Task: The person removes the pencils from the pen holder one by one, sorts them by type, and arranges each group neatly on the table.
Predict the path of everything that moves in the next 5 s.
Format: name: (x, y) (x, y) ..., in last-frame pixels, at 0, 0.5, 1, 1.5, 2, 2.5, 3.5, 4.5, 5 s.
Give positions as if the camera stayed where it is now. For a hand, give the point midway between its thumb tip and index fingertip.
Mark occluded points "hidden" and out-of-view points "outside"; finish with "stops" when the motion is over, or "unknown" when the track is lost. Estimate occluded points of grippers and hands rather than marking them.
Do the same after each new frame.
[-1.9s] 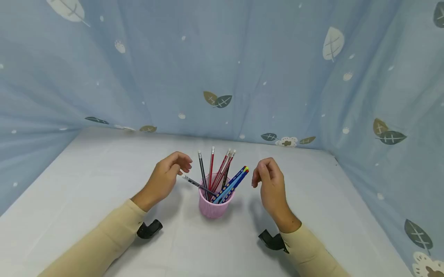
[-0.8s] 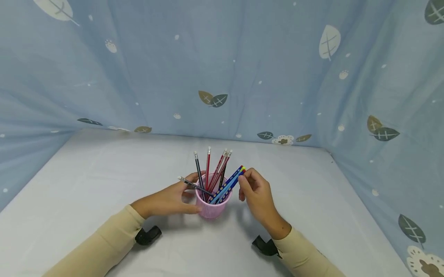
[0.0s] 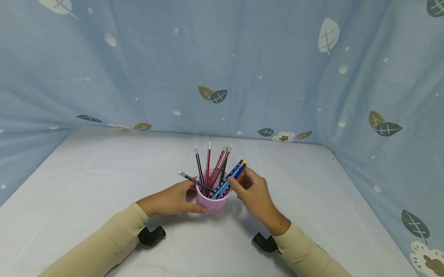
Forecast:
dark blue dotted pencil with red end: (231, 184) (231, 183) (232, 183) (234, 183) (237, 178) (238, 175) (262, 165) (270, 163) (258, 174)
right hand: (228, 180) (227, 184) (229, 182) (231, 180) (234, 179) (236, 179) (264, 163) (275, 143) (257, 150)

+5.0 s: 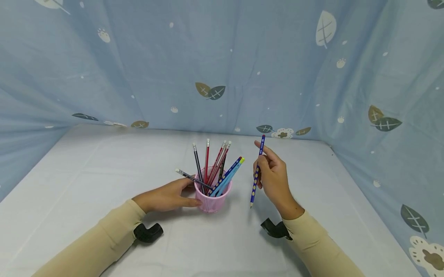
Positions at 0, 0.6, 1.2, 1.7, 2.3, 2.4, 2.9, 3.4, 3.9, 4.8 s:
dark blue dotted pencil with red end: (257, 172) (248, 178) (247, 184) (245, 189) (245, 192) stops
right hand: (256, 147) (246, 157) (245, 166) (242, 170) (240, 176) (240, 176) (238, 179) (236, 175) (238, 170) (230, 178)

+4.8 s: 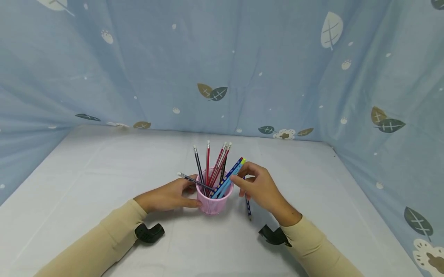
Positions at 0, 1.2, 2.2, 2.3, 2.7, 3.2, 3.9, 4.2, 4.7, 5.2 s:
light blue pencil with yellow end: (231, 179) (234, 177) (245, 169) (248, 167) (260, 160) (268, 158) (257, 170) (253, 174) (251, 179) (251, 184)
right hand: (232, 179) (234, 177) (249, 162) (251, 160) (266, 152) (273, 146) (254, 153) (249, 157) (247, 163) (246, 170)

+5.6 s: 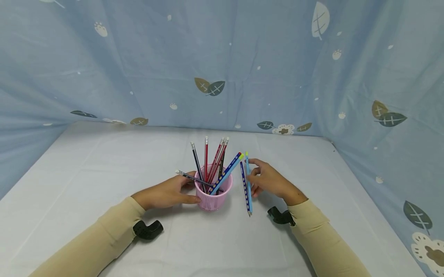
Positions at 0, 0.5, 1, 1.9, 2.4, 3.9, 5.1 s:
right hand: (244, 170) (243, 172) (242, 174) (241, 175) (239, 172) (231, 176) (236, 170)

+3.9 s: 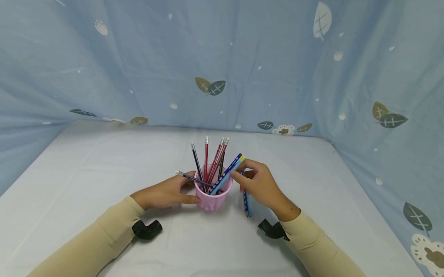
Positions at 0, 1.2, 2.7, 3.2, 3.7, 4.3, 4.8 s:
light blue pencil with yellow end: (228, 176) (232, 173) (255, 160) (264, 162) (260, 165) (252, 172) (251, 180)
right hand: (231, 177) (237, 170) (261, 152) (269, 149) (263, 148) (249, 159) (246, 165)

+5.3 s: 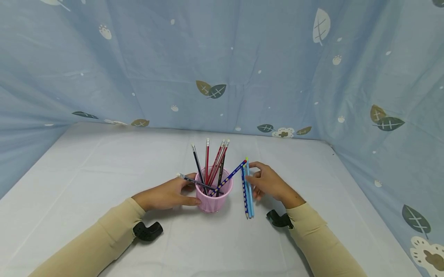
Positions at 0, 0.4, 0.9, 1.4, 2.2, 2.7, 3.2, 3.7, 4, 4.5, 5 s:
right hand: (244, 173) (244, 174) (244, 175) (244, 176) (243, 177) (243, 172) (236, 174) (231, 178) (229, 178) (232, 178) (233, 177)

